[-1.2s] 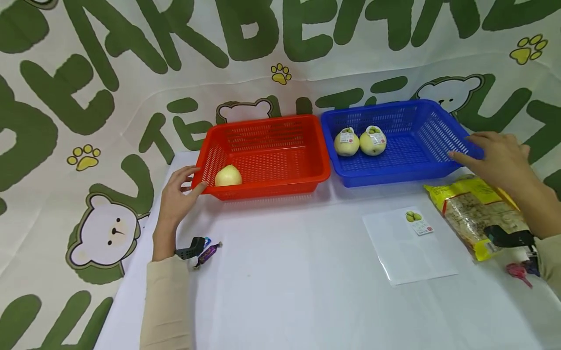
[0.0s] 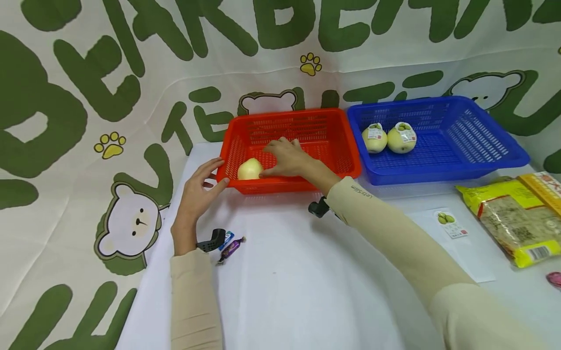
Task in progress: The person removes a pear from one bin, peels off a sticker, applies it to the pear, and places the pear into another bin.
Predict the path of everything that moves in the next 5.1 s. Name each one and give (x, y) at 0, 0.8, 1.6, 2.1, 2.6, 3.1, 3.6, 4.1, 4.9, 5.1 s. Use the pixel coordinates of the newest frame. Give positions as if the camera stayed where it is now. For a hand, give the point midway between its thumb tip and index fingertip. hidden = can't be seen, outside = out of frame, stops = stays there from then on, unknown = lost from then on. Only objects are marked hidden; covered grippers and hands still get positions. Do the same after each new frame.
pale yellow pear: (250, 171) (251, 170) (307, 158) (343, 214) (344, 232) stops
white fruit label sticker: (450, 224) (450, 224) (450, 224) (450, 224) (450, 224) (450, 224) (450, 224) (450, 224) (477, 210) (486, 206)
left hand: (219, 170) (219, 169) (220, 170) (220, 169) (220, 169) (221, 170) (237, 157) (432, 230) (442, 250) (448, 248)
right hand: (255, 164) (245, 171) (304, 158) (341, 217) (342, 235) (346, 235) (367, 234) (444, 226) (475, 216) (477, 204)

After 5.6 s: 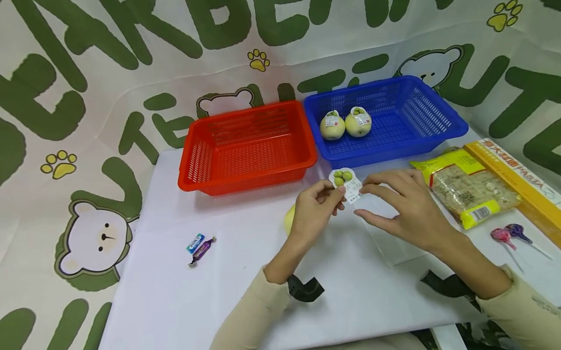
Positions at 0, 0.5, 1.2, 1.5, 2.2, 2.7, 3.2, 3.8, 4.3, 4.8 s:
pale yellow pear: (295, 221) (295, 221) (295, 221) (299, 223) (302, 223) (304, 226) stops
white fruit label sticker: (346, 185) (311, 202) (300, 214) (300, 213) (303, 219) (306, 222) (308, 225) (309, 229) (308, 221) (313, 221)
left hand: (341, 193) (303, 208) (289, 214) (293, 211) (296, 217) (298, 212) (298, 208) (303, 225) stops
right hand: (359, 200) (317, 206) (306, 221) (304, 216) (304, 221) (302, 215) (303, 210) (309, 226) (313, 216) (387, 154)

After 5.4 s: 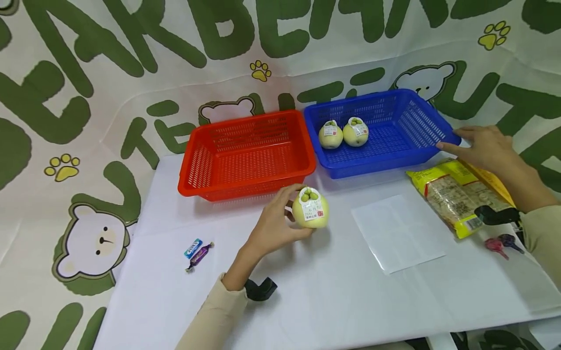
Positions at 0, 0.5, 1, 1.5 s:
pale yellow pear: (310, 209) (349, 131) (380, 109) (381, 118)
white fruit label sticker: (312, 204) (350, 122) (382, 101) (383, 112)
left hand: (306, 209) (347, 127) (378, 103) (379, 114)

